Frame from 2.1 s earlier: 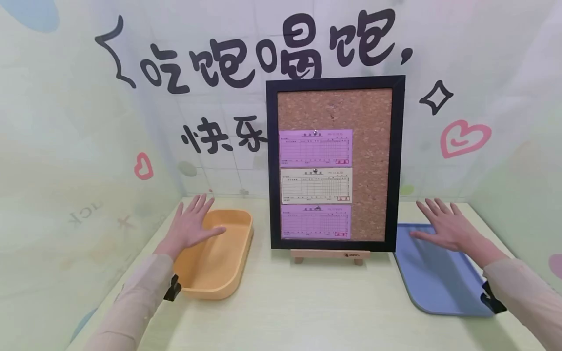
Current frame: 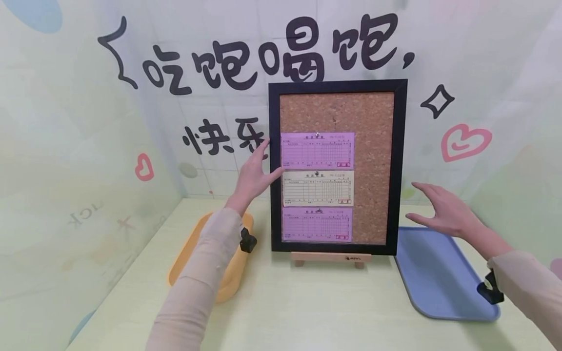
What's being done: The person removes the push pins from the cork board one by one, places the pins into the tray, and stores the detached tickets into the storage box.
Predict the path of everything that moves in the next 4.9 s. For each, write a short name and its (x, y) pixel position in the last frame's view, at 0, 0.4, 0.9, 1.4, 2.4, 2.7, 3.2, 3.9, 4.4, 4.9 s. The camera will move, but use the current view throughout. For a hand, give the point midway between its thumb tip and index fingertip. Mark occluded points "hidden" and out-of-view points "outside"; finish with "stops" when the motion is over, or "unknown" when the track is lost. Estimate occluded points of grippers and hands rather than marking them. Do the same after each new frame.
right hand: (402, 201) (397, 195) (382, 183) (367, 168) (326, 141) (318, 137) (313, 134) stops

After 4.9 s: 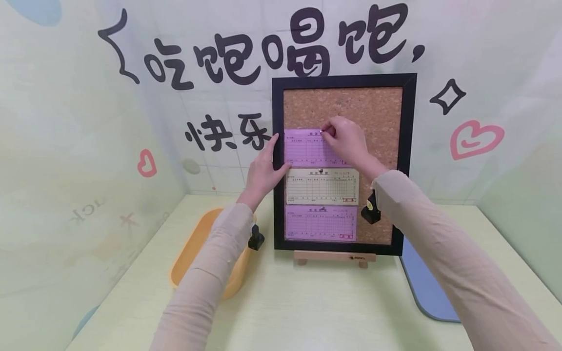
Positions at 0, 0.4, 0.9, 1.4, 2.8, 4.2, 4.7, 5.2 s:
right hand: (315, 132) (316, 130) (316, 130) (316, 130) (316, 131) (315, 132) (315, 133) (322, 141)

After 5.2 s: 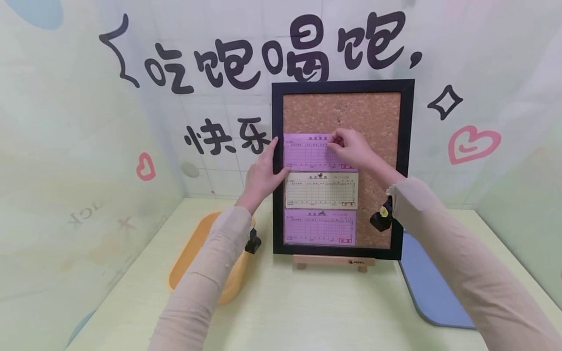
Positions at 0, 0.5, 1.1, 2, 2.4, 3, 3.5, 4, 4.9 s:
purple paper ticket: (321, 152) (321, 152) (321, 152) (322, 153) (322, 153) (321, 151) (301, 152) (270, 162) (222, 205)
small metal push pin: (328, 141) (338, 152) (340, 156) (340, 156) (340, 156) (344, 159) (353, 169) (376, 183) (413, 210)
left hand: (275, 152) (275, 152) (279, 139) (282, 140) (282, 140) (280, 142) (258, 145) (226, 161) (179, 213)
right hand: (321, 145) (330, 156) (332, 160) (332, 160) (332, 159) (335, 163) (347, 172) (370, 183) (403, 212)

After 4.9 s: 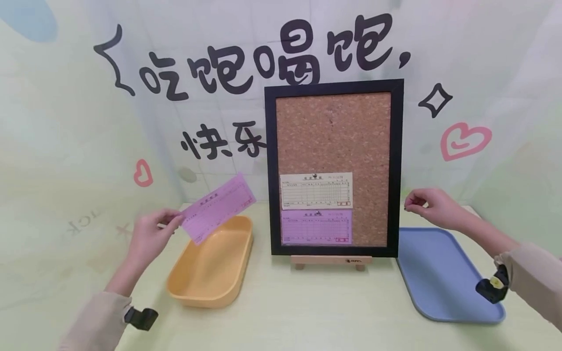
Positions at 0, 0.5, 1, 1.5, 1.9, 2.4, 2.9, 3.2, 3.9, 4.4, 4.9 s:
purple paper ticket: (218, 209) (208, 240) (208, 256) (218, 266) (221, 268) (222, 268) (224, 266) (226, 265) (225, 245) stops
small metal push pin: (406, 208) (418, 233) (416, 243) (420, 251) (423, 261) (422, 265) stops
left hand: (176, 217) (170, 250) (175, 263) (191, 270) (196, 279) (198, 281) (199, 280) (200, 282) (207, 250) (247, 215) (263, 199)
right hand: (397, 210) (410, 233) (408, 244) (414, 252) (414, 260) (413, 266) (413, 268) (413, 267) (416, 249) (405, 216) (376, 196)

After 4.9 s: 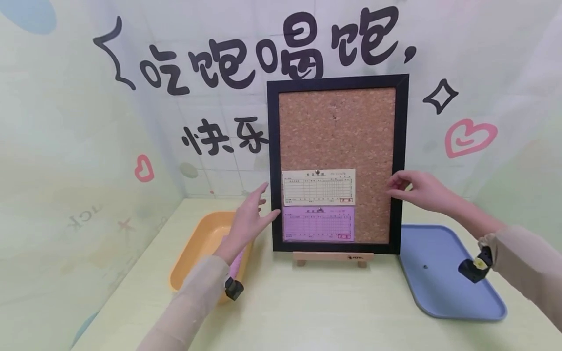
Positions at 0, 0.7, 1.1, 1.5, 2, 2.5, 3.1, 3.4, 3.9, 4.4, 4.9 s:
left hand: (265, 195) (276, 183) stops
right hand: (379, 193) (349, 189) (336, 185) (326, 179) (314, 174) stops

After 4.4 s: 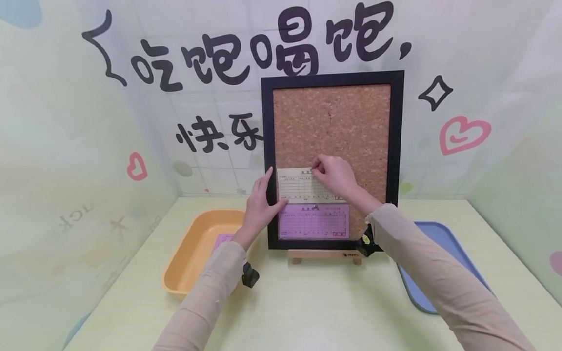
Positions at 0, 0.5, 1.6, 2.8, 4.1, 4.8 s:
small metal push pin: (313, 169) (313, 169) (313, 168) (329, 184) stops
right hand: (306, 170) (305, 170) (306, 170) (321, 187) stops

